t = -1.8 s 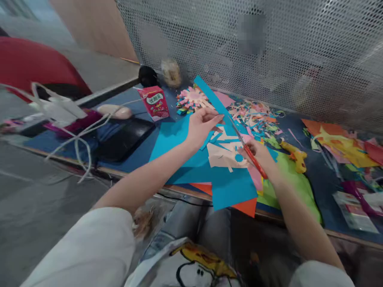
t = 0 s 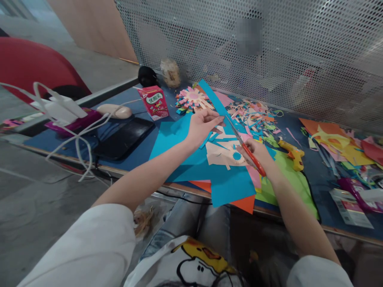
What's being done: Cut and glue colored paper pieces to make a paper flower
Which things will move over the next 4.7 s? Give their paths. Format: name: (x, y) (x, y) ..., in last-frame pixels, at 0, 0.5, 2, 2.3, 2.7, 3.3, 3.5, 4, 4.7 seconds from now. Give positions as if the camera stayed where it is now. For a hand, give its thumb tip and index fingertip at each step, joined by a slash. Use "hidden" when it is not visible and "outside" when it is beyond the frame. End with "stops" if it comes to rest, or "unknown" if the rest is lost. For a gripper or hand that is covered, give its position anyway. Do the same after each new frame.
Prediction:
narrow blue paper strip: (214, 100) (216, 102) (219, 106) (220, 107) (221, 109) (223, 111) stops
left hand: (225, 117)/(220, 118) (229, 119)/(221, 120) (229, 113)/(222, 120) (229, 116)/(223, 122) (230, 117)/(223, 123) (231, 121)/(225, 126) (232, 121)/(226, 127) (230, 117)/(226, 124) (225, 115)/(223, 121)

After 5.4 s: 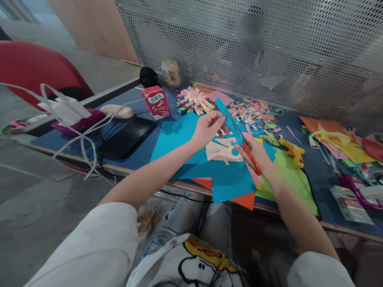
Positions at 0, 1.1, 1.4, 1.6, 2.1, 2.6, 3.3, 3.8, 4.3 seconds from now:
red and yellow scissors: (244, 145) (245, 145) (247, 143) (248, 142) (251, 140) (268, 116) (268, 136) (262, 141) (259, 142)
narrow blue paper strip: (224, 113) (230, 120) (231, 120) (231, 120) (231, 123) (221, 116) (223, 118) (227, 122) (227, 126)
left hand: (228, 116)/(224, 123) (238, 127)/(230, 134) (237, 127)/(229, 134) (239, 127)/(230, 134) (238, 129)/(229, 134) (223, 124)/(220, 123) (226, 123)/(229, 115) (227, 126)/(234, 120) (228, 128)/(233, 126)

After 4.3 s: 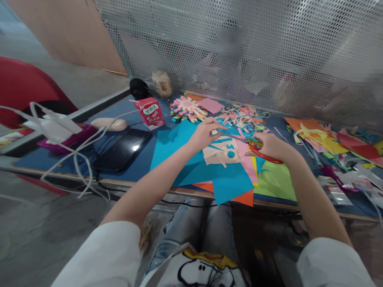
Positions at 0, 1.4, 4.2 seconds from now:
red and yellow scissors: (251, 143) (252, 121) (259, 156)
left hand: (222, 133)/(227, 130) (203, 129)/(208, 124) (214, 145)/(216, 142)
right hand: (244, 153)/(252, 145) (243, 126)/(253, 117) (230, 154)/(230, 144)

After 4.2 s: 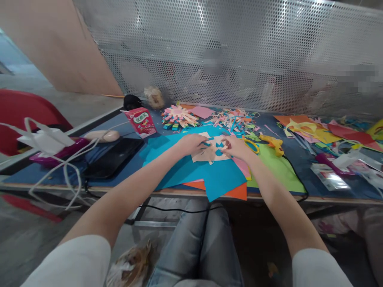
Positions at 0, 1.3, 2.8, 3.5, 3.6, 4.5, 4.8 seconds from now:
peach paper with sun-shaped hole: (211, 152) (218, 148) (213, 150) stops
left hand: (205, 146)/(208, 142) (207, 148)/(213, 148) (209, 135)/(208, 139) (195, 124)/(197, 130) (195, 123)/(197, 129) (200, 143)/(203, 137) (199, 138)/(202, 135)
right hand: (222, 152)/(221, 143) (232, 129)/(236, 121) (218, 137)/(223, 140) (223, 133)/(229, 137) (223, 133)/(229, 137) (224, 139)/(226, 140) (224, 139)/(226, 140)

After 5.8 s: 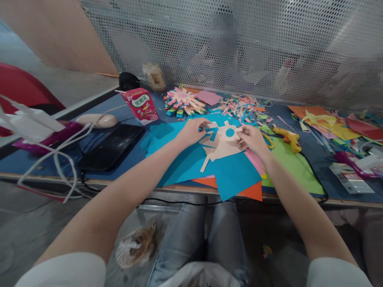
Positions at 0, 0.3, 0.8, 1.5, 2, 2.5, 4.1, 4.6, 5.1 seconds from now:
red and yellow scissors: (266, 140) (266, 140) (266, 140) (266, 140) (266, 140) (253, 128) (253, 120) (253, 120) (256, 117)
square blue paper sheet: (161, 136) (161, 136) (161, 136) (161, 136) (161, 136) (182, 137) (199, 154) (198, 166) (224, 138)
left hand: (203, 131)/(211, 126) (205, 132)/(211, 126) (207, 132)/(211, 127) (209, 124)/(212, 123) (189, 127)/(188, 114) (179, 139)/(175, 125) (193, 150)/(182, 145) (188, 146)/(180, 146) (198, 138)/(193, 132)
right hand: (236, 134)/(237, 132) (234, 134)/(238, 134) (233, 134)/(236, 133) (235, 134)/(236, 134) (236, 134)/(234, 131) (246, 129)/(244, 122) (245, 126)/(251, 125) stops

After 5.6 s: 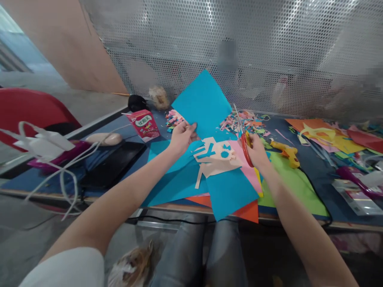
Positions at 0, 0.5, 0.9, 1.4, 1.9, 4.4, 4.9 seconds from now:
red and yellow scissors: (244, 139) (233, 151) (236, 146) (237, 145) (238, 144) (246, 144) (243, 147)
square blue paper sheet: (203, 104) (189, 116) (201, 118) (205, 110) (191, 99) (201, 125) (204, 130)
left hand: (200, 124)/(189, 129) (194, 118)/(182, 126) (202, 128)/(189, 131) (201, 131)/(191, 125) (195, 122)/(183, 127) (193, 129)/(189, 127) (195, 132)/(192, 129)
right hand: (238, 140)/(245, 141) (225, 156)/(232, 153) (227, 150)/(235, 147) unknown

